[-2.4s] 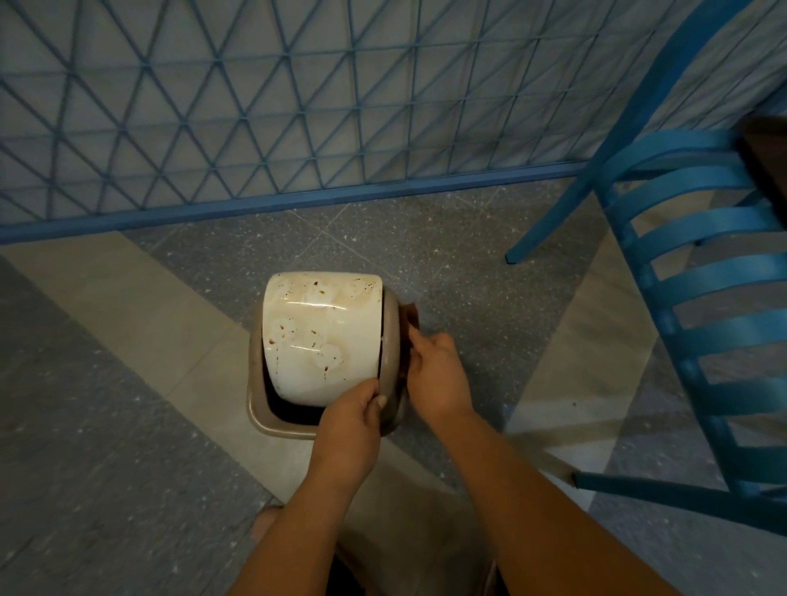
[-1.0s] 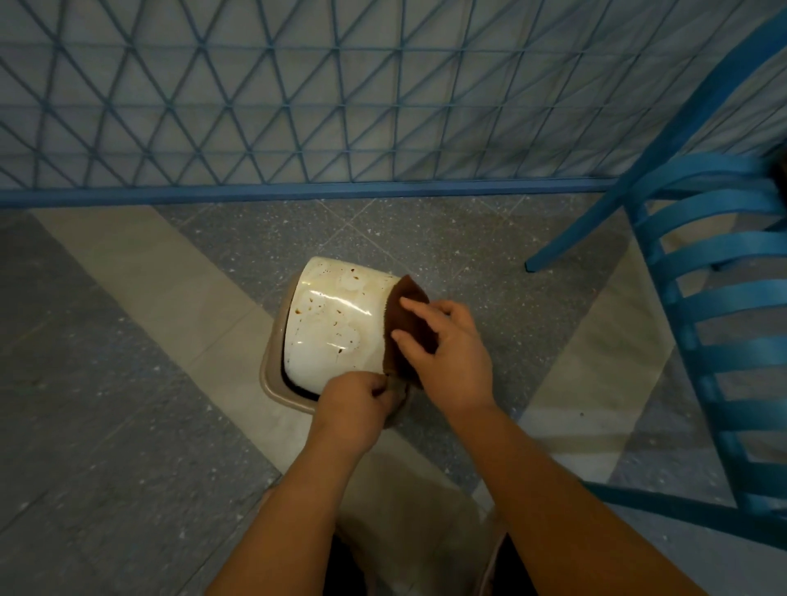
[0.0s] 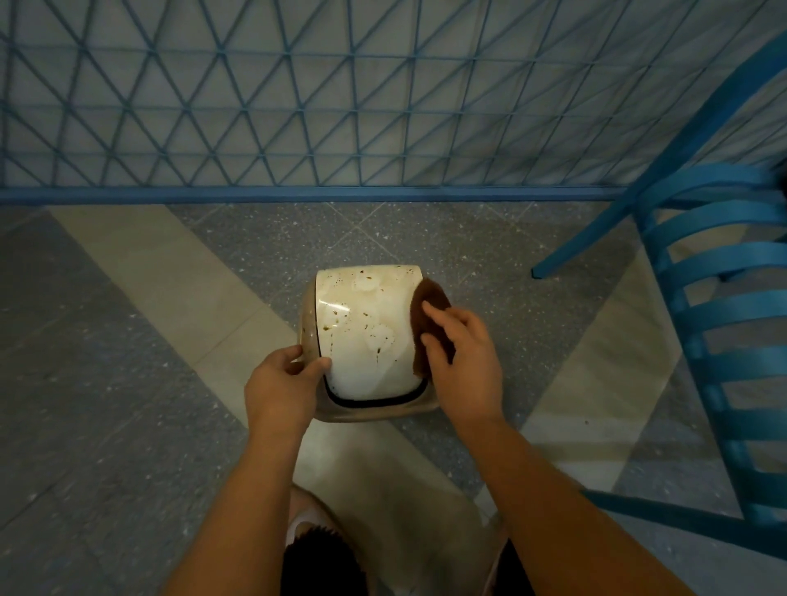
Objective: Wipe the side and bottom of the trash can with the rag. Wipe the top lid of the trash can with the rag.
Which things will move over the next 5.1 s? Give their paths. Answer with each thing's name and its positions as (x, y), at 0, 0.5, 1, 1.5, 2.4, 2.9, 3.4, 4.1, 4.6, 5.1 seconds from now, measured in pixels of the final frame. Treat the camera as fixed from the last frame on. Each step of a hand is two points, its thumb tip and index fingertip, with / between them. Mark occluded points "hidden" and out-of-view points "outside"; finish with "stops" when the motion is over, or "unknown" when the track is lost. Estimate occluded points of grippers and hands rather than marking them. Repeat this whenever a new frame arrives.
beige trash can with white swing lid: (371, 342) (382, 332) (386, 334) (387, 336) (385, 335) (387, 356) (390, 356) (392, 346) (378, 334) (392, 335)
brown rag: (428, 317) (454, 331) (412, 400) (460, 312) (413, 268) (424, 327) (426, 300) (455, 332) (443, 339) (463, 364)
left hand: (323, 353)/(300, 341) (359, 361)/(325, 352) (357, 361)/(324, 350) (384, 336)/(351, 266) (360, 334)/(360, 264) (400, 349)/(370, 275) (398, 349)/(370, 275) (387, 339)/(393, 261) (435, 351)/(383, 284) (431, 374)/(405, 288)
right hand: (429, 336)/(428, 302) (451, 342)/(466, 313) (408, 420)/(415, 384) (467, 325)/(468, 293) (422, 264)/(418, 245) (425, 368)/(413, 334) (426, 339)/(419, 311) (463, 303)/(452, 300) (452, 351)/(444, 327) (471, 360)/(465, 345)

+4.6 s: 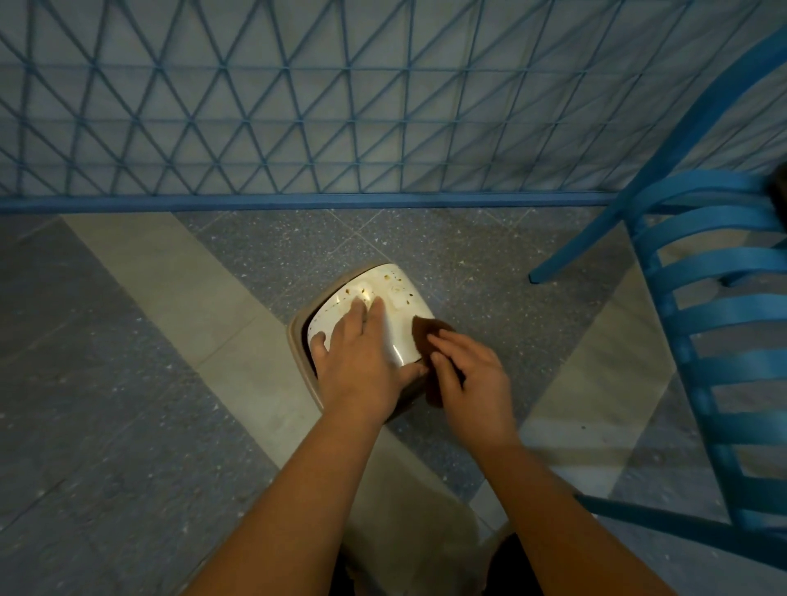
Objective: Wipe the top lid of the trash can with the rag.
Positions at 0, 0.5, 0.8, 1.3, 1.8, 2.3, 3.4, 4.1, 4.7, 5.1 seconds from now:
beige trash can with white swing lid: (366, 338) (380, 338) (381, 343) (379, 341) (383, 336) (372, 331) (367, 333) (362, 335) (360, 348) (357, 348)
brown rag: (429, 343) (450, 367) (416, 306) (428, 332) (439, 390) (427, 356) (434, 344) (413, 276) (423, 325) (395, 306)
left hand: (421, 354)/(371, 289) (417, 377)/(392, 293) (415, 371)/(394, 295) (416, 376)/(395, 295) (397, 365)/(396, 285) (413, 361)/(369, 292) (393, 374)/(368, 297) (395, 376)/(368, 298) (374, 380)/(315, 333) (371, 384)/(316, 335)
right hand: (437, 355)/(429, 331) (457, 364)/(453, 349) (422, 321)/(415, 300) (435, 351)/(431, 326) (447, 376)/(444, 361) (432, 361)/(433, 332) (446, 328)/(444, 310) (428, 287)/(419, 267) (427, 340)/(425, 313) (412, 323)/(401, 299)

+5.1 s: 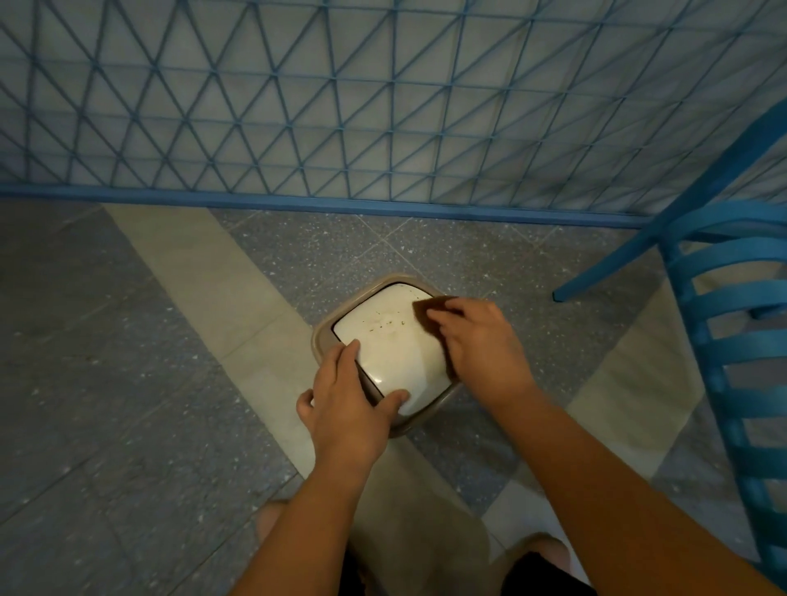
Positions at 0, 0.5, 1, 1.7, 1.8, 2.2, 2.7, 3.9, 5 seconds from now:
beige trash can with white swing lid: (391, 351) (393, 351) (388, 353) (430, 352) (428, 353) (427, 356) (428, 357) (426, 349) (440, 354)
brown rag: (430, 313) (416, 311) (409, 315) (480, 361) (475, 374) (459, 377) (461, 371) (415, 342) (486, 356)
left hand: (403, 388)/(353, 336) (405, 388)/(353, 337) (402, 387)/(352, 337) (395, 362)/(380, 318) (388, 356)/(376, 315) (432, 381)/(389, 313) (431, 380)/(389, 313) (353, 355)/(376, 314) (399, 344)/(415, 317)
right hand: (446, 332)/(436, 308) (425, 330)/(408, 308) (409, 343)/(392, 316) (486, 358)/(490, 334) (481, 367)/(487, 342) (463, 391)/(459, 363) (466, 390)/(460, 361) (408, 383)/(389, 352) (494, 369)/(482, 344)

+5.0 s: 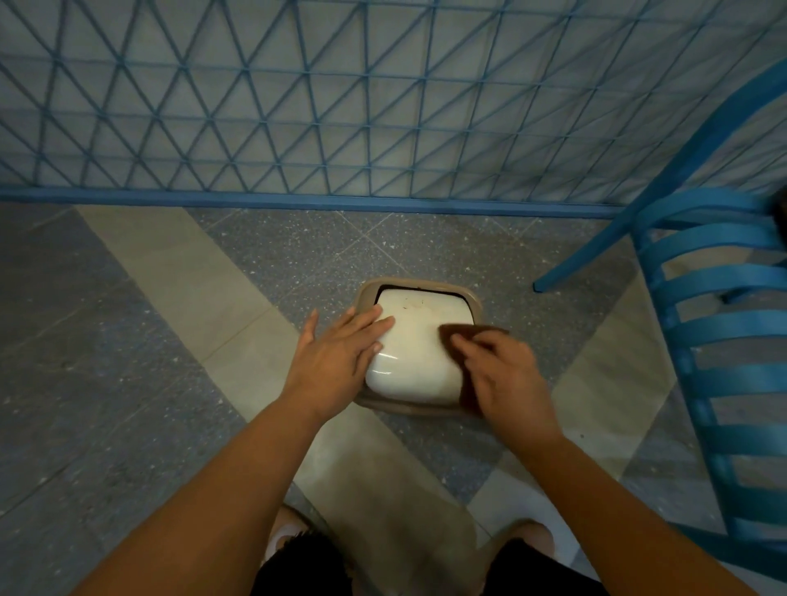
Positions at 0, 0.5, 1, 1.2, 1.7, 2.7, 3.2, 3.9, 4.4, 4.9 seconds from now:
beige trash can with white swing lid: (417, 347) (419, 346) (419, 346) (422, 346) (420, 367) (419, 371) (413, 370) (416, 372) (409, 380) (409, 383)
brown rag: (462, 347) (446, 323) (434, 315) (457, 324) (433, 394) (463, 391) (421, 314) (443, 353) (378, 312) (383, 311)
left hand: (375, 338)/(392, 311) (404, 376)/(392, 313) (402, 379)/(390, 313) (392, 370)/(387, 308) (419, 386)/(377, 300) (399, 364)/(370, 316) (399, 364)/(367, 316) (398, 365)/(368, 313) (422, 393)/(344, 367) (424, 398)/(326, 372)
right hand: (470, 359)/(458, 335) (445, 338)/(433, 316) (439, 323)/(428, 305) (463, 326)/(456, 306) (434, 408)/(433, 369) (472, 401)/(469, 368) (426, 330)/(416, 302) (454, 366)/(446, 337) (388, 339)/(361, 326) (347, 348)/(340, 346)

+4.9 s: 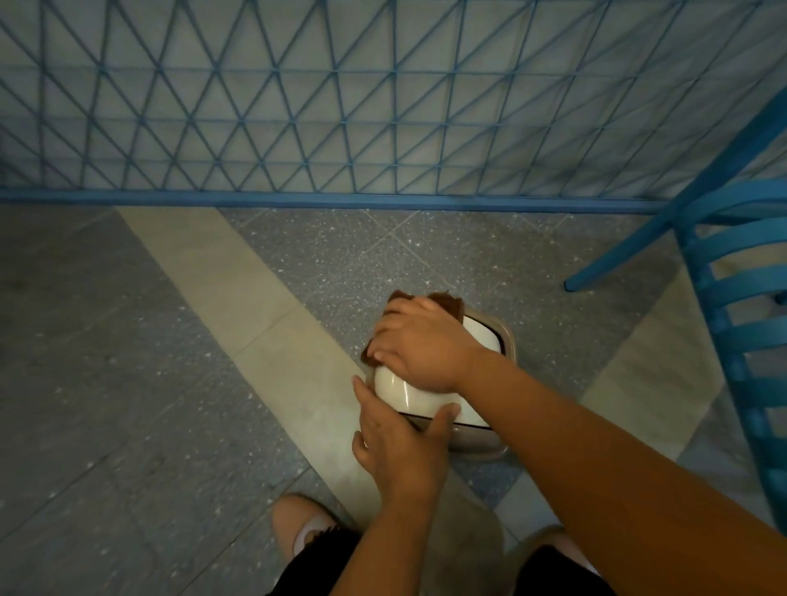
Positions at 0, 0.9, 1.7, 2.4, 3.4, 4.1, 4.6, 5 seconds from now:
beige trash can with white swing lid: (438, 383) (426, 361) (435, 362) (427, 347) (424, 343) (424, 339) stops
brown rag: (412, 310) (495, 368) (465, 406) (480, 392) (450, 414) (440, 416) (423, 420) (428, 433)
left hand: (454, 399)/(354, 370) (415, 372)/(356, 329) (415, 368)/(368, 317) (411, 356)/(380, 292) (413, 405)/(378, 312) (427, 400)/(380, 308) (394, 401)/(381, 306) (397, 387)/(381, 305)
right hand: (375, 347)/(368, 345) (500, 368)/(505, 333) (467, 431)/(464, 388) (487, 428)/(484, 375) (465, 448)/(448, 399) (442, 449)/(434, 390) (407, 375)/(398, 371) (418, 396)/(401, 382)

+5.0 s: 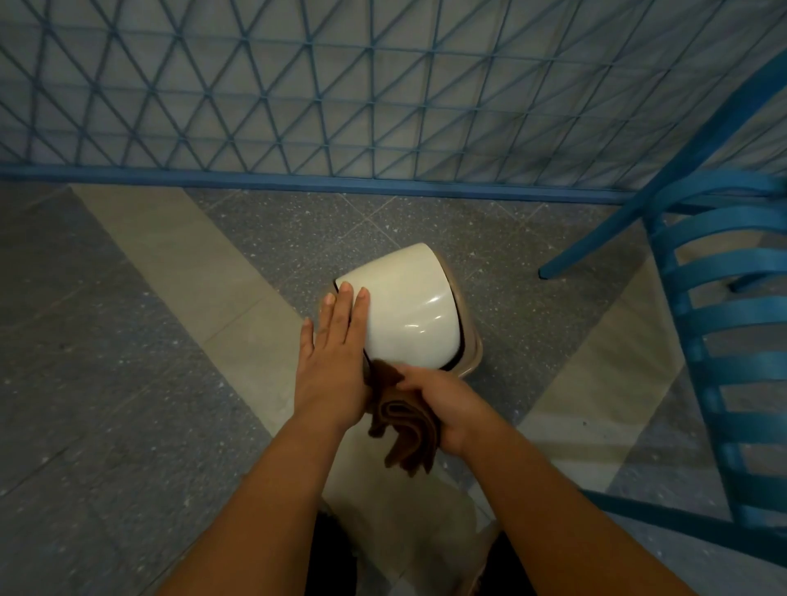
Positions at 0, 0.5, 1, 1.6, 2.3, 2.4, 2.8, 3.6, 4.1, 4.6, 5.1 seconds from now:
beige trash can with white swing lid: (405, 321) (406, 319) (406, 316) (408, 316) (396, 310) (398, 308) (398, 305) (402, 314) (406, 305) (401, 305) (389, 307)
brown rag: (403, 417) (393, 350) (411, 341) (446, 369) (456, 355) (456, 356) (452, 312) (454, 419) (384, 387) (451, 401) (436, 409)
left hand: (373, 372)/(357, 288) (382, 375)/(361, 286) (385, 381)/(362, 282) (385, 358)/(348, 273) (365, 348)/(330, 282) (363, 345)/(330, 282) (360, 346)/(329, 283) (324, 364)/(295, 342) (351, 366)/(349, 369) (343, 360)/(340, 361) (412, 369)/(410, 368)
right hand: (394, 380)/(377, 366) (407, 393)/(384, 344) (434, 382)/(410, 336) (462, 382)/(454, 343) (458, 348)/(473, 324) (460, 354)/(473, 334) (459, 288)/(467, 273) (466, 402)/(475, 376) (379, 394)/(376, 364) (462, 412)/(451, 370) (448, 397)/(447, 360)

